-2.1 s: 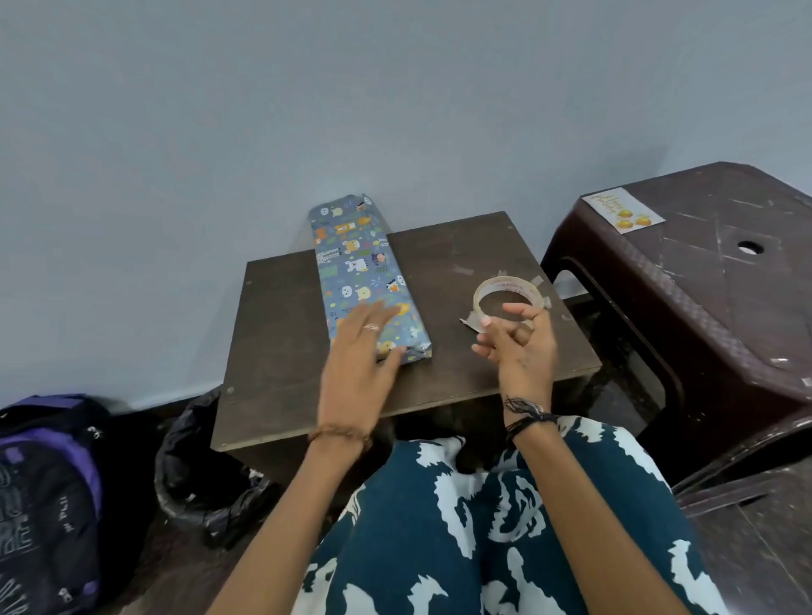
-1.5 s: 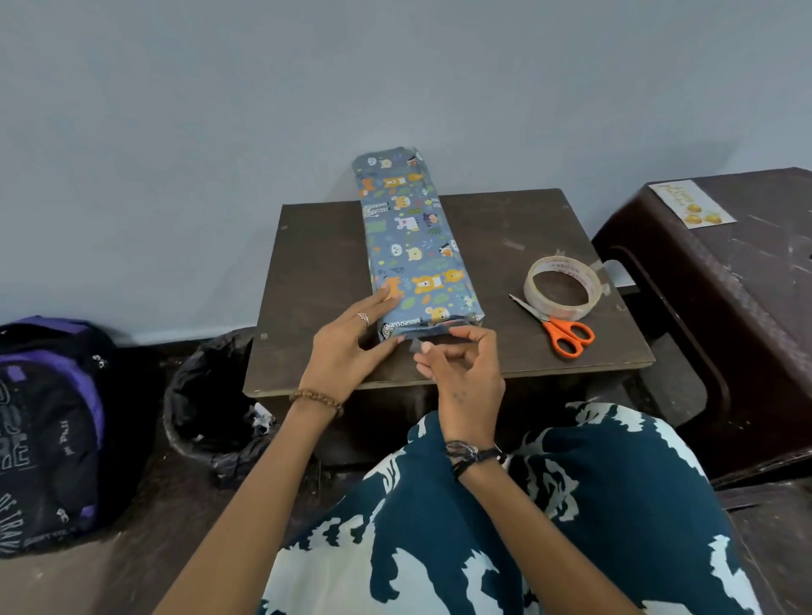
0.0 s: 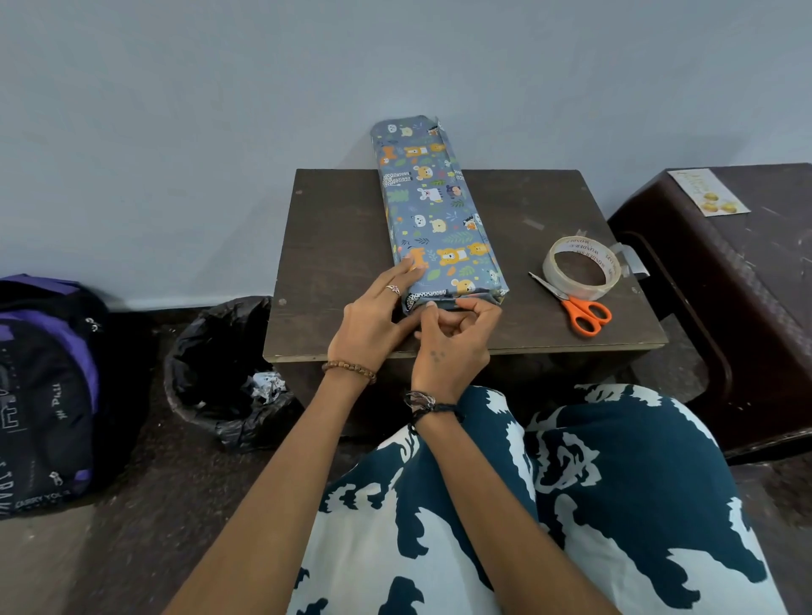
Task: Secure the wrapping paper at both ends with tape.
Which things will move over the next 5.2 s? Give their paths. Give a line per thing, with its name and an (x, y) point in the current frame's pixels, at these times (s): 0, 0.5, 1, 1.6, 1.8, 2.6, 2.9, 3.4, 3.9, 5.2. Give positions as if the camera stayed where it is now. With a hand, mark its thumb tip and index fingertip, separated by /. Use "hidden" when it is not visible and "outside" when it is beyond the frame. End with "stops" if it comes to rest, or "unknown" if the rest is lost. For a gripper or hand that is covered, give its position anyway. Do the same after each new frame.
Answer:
box wrapped in blue patterned paper: (435, 208) (435, 207) (436, 207) (433, 210) (435, 211) (434, 210) (438, 207) (450, 216) (510, 235) (448, 246)
left hand: (423, 305)/(419, 264) (417, 310)/(420, 265) (415, 309)/(417, 265) (424, 311)/(418, 264) (418, 301)/(420, 263) (422, 304)/(411, 256) (422, 285)/(394, 237) (439, 221)/(418, 237) (446, 232)/(466, 215) (407, 274)/(410, 229)
right hand: (432, 305)/(457, 302) (427, 297)/(458, 294) (423, 292)/(472, 272) (431, 294)/(441, 260) (419, 292)/(441, 256) (409, 274)/(437, 240) (493, 219)/(487, 226) (494, 272)/(497, 260) (628, 182)/(619, 175) (511, 306)/(504, 302)

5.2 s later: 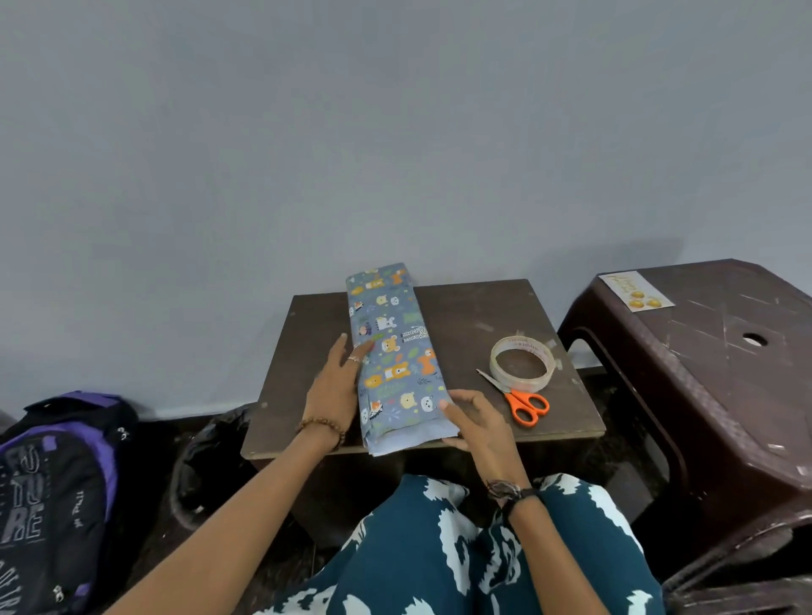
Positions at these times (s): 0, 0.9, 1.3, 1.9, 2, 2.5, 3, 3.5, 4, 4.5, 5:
left hand: (368, 375)/(369, 338) (364, 432)/(369, 401) (369, 433)/(368, 396) (368, 423)/(369, 423) (370, 427)/(374, 432) (365, 425)/(372, 431) (364, 426)/(376, 425) (364, 438)/(375, 418) (379, 446)/(374, 423) (385, 431)/(373, 419) (382, 434)/(378, 423)
right hand: (443, 399)/(440, 396) (461, 414)/(438, 387) (445, 422)/(433, 388) (456, 409)/(444, 411) (455, 409)/(442, 414) (451, 413)/(436, 414) (450, 419)/(435, 410) (443, 436)/(435, 409) (435, 421)/(439, 421) (437, 415)/(440, 415) (436, 413)/(440, 412)

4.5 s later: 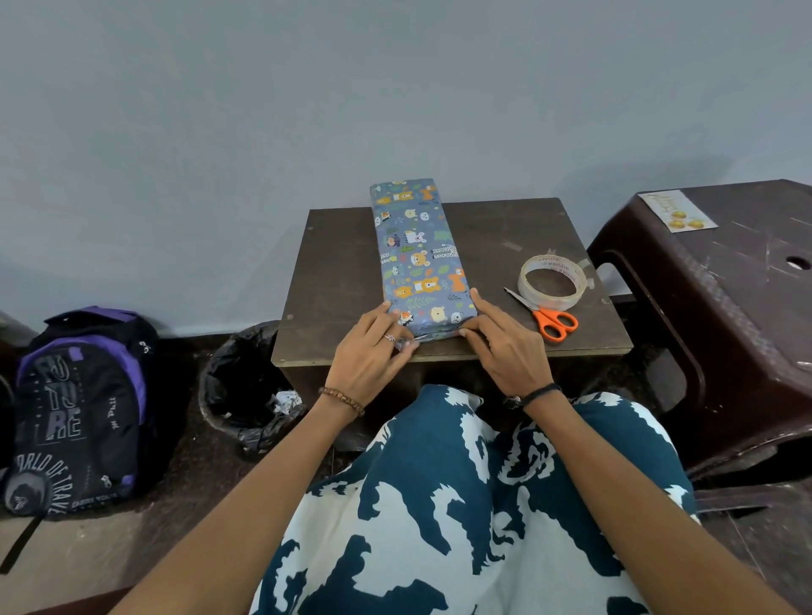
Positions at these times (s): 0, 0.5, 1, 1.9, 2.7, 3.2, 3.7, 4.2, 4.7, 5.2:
left hand: (412, 344)/(401, 332) (409, 347)/(406, 336) (407, 345)/(402, 328) (405, 337)/(402, 308) (377, 330)/(392, 300) (379, 329)/(398, 306) (374, 331)/(400, 313) (393, 330)/(403, 310) (398, 323)/(394, 319) (397, 322)/(402, 325)
right hand: (465, 330)/(468, 330) (464, 328)/(468, 327) (448, 331)/(455, 286) (449, 324)/(452, 291) (409, 356)/(421, 350) (395, 337)/(406, 342) (448, 345)/(444, 323) (453, 327)/(466, 293) (477, 319)/(469, 292) (483, 315)/(471, 323)

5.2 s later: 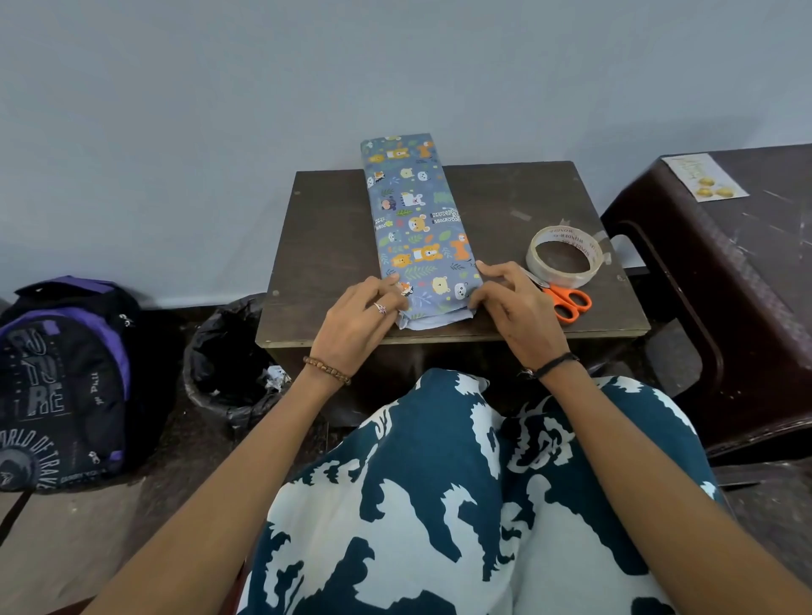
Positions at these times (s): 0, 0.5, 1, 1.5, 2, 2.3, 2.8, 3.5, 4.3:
box wrapped in blue patterned paper: (417, 224) (417, 225) (414, 222) (414, 220) (416, 217) (416, 217) (417, 217) (416, 216) (427, 206)
left hand: (394, 302)/(399, 304) (397, 304)/(396, 306) (400, 313)/(403, 305) (395, 306)/(403, 307) (399, 300)/(404, 301) (392, 303)/(401, 300) (399, 298)/(401, 299) (399, 309)/(401, 298) (416, 284)/(407, 288)
right hand: (488, 293)/(475, 302) (482, 299)/(469, 299) (470, 299)/(469, 294) (474, 282)/(473, 265) (473, 282)/(471, 268) (473, 285)/(470, 271) (483, 291)/(471, 300) (465, 293)/(472, 293) (476, 278)/(481, 281)

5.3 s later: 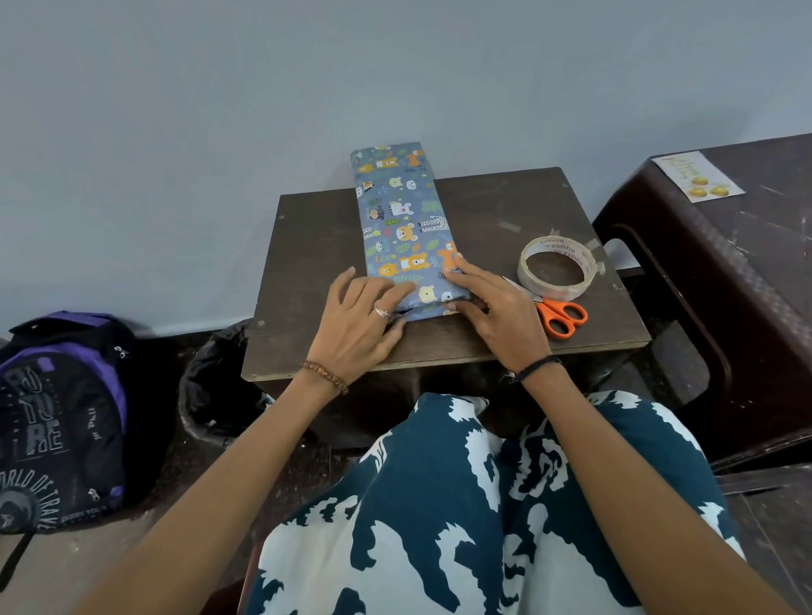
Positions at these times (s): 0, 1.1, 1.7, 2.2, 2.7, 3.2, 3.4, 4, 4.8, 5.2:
roll of clear tape: (557, 268) (557, 268) (552, 268) (529, 275) stops
small piece of clear tape: hidden hidden hidden (568, 258) (564, 257) (568, 258) (563, 258) (576, 253) (468, 300) (462, 300)
left hand: (402, 312)/(404, 278) (445, 297)/(451, 248) (447, 295)/(453, 247) (445, 299)/(449, 252) stops
right hand: (454, 300)/(447, 269) (525, 277)/(515, 261) (588, 234)/(601, 231) (571, 248)/(574, 232) (577, 253)/(554, 248) (582, 249)/(576, 238) (570, 252)/(571, 243) (596, 254)/(572, 236) (478, 295)/(491, 271) (471, 302)/(483, 280)

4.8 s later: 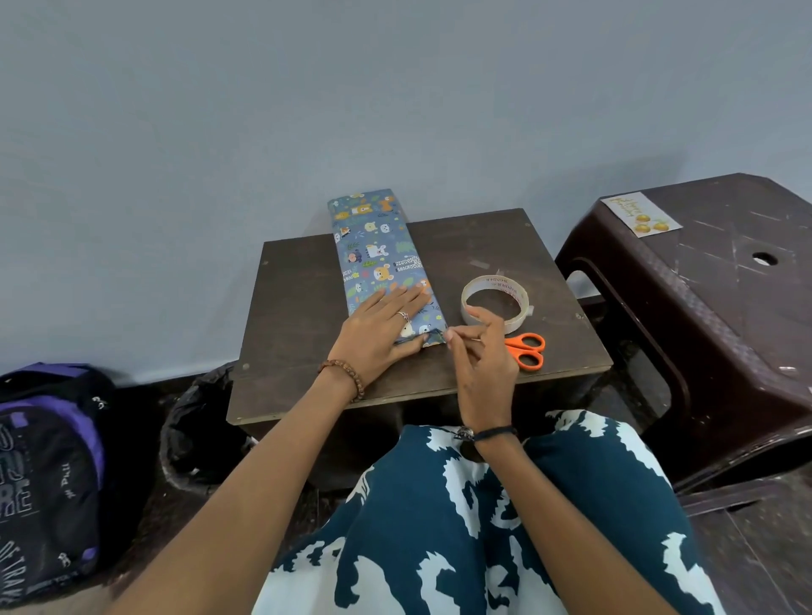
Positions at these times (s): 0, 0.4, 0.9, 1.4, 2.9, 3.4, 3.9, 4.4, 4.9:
right hand: (452, 330)/(462, 307) (446, 336)/(456, 315) (441, 338)/(448, 319) (433, 341)/(441, 320) (442, 346)/(451, 329) (440, 343)/(449, 325) (441, 342)/(450, 327) (438, 341)/(446, 320) (433, 341)/(437, 310)

